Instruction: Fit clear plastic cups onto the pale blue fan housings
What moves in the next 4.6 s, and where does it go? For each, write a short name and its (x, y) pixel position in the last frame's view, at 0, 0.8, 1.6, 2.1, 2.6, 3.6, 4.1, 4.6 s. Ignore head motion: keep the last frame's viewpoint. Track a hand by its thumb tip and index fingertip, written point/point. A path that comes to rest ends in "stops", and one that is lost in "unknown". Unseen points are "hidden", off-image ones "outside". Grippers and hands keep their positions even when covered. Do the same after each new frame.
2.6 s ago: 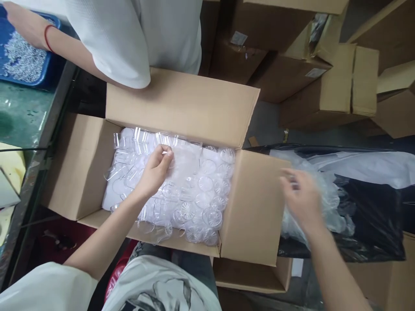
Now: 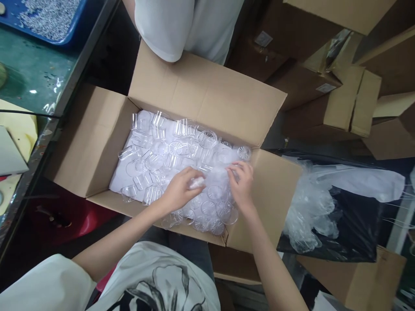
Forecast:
bunch of thin clear plastic wrappers: (196, 182) (187, 180) (184, 188) (164, 190) (200, 210) (192, 207) (171, 199) (172, 196)
left hand: (205, 185)/(205, 178) (192, 178)/(193, 171) (183, 170)/(174, 178) (168, 182)/(165, 177) (203, 205)/(202, 198) (197, 202)/(192, 208) (174, 190)/(180, 188) (173, 190)/(179, 189)
right hand: (229, 170)/(225, 171) (211, 189)/(207, 192) (205, 203)/(206, 198) (217, 198)/(214, 202) (212, 199)/(208, 198) (212, 189)/(206, 188) (234, 153)/(233, 155) (234, 150)/(232, 154)

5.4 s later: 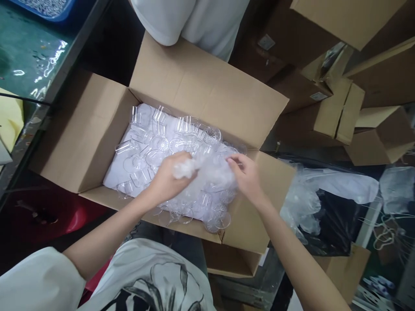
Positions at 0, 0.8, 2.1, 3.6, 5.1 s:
bunch of thin clear plastic wrappers: (191, 175) (189, 186) (206, 193) (176, 178) (175, 187)
left hand: (196, 170)/(189, 173) (189, 179)/(191, 178) (209, 191)/(207, 188) (175, 173)/(178, 174) (175, 179)/(177, 175)
right hand: (228, 162)/(224, 165) (231, 162)/(229, 165) (222, 180)/(220, 182) (218, 203)/(221, 209) (209, 222)/(213, 220)

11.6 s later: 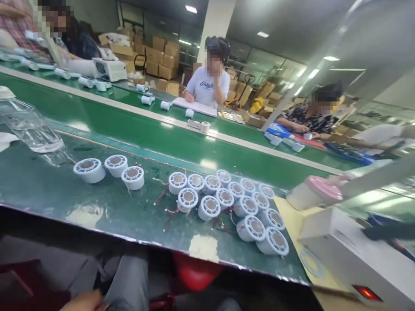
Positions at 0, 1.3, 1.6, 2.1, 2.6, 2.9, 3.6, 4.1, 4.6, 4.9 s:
pale blue fan housing: (187, 200) (191, 284) outside outside outside outside (267, 291) outside outside outside

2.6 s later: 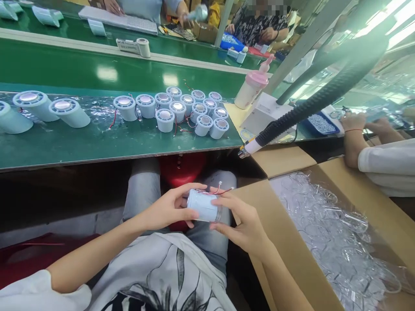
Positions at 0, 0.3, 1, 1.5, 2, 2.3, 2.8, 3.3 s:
pale blue fan housing: (202, 206) (202, 208) (221, 167) (216, 194) (220, 200) stops
clear plastic cup: (210, 207) (212, 203) (236, 165) (235, 189) (239, 193) (239, 193) (237, 196) (235, 195)
left hand: (201, 215)/(207, 188) (203, 220)/(213, 183) (231, 163)/(233, 150) (226, 199)/(235, 173) (220, 213)/(241, 176) (220, 213)/(242, 176) (218, 212)/(241, 176) (220, 209)/(238, 180)
right hand: (210, 225)/(210, 202) (214, 222)/(217, 195) (230, 175)/(239, 166) (234, 207)/(241, 185) (247, 209)/(245, 184) (255, 193)/(242, 186) (248, 179)/(238, 194) (242, 178)/(231, 211)

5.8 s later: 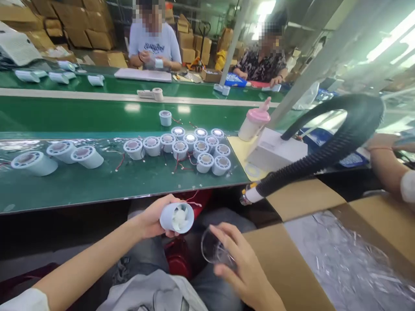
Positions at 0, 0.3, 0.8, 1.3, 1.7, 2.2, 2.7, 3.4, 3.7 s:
pale blue fan housing: hidden (200, 239) (211, 236) (212, 236) (213, 242) (242, 208) (231, 224) (227, 244) (227, 247)
clear plastic cup: (216, 246) (219, 231) (220, 240) (219, 239) (220, 245) (242, 212) (231, 227) (231, 248) (231, 251)
right hand: (223, 267)/(215, 230) (214, 244)/(209, 230) (228, 230)/(229, 244) (220, 261)/(222, 237) (224, 266)/(226, 235) (241, 226)/(249, 213) (230, 245)/(236, 223) (246, 252)/(238, 235) (245, 236)/(235, 240)

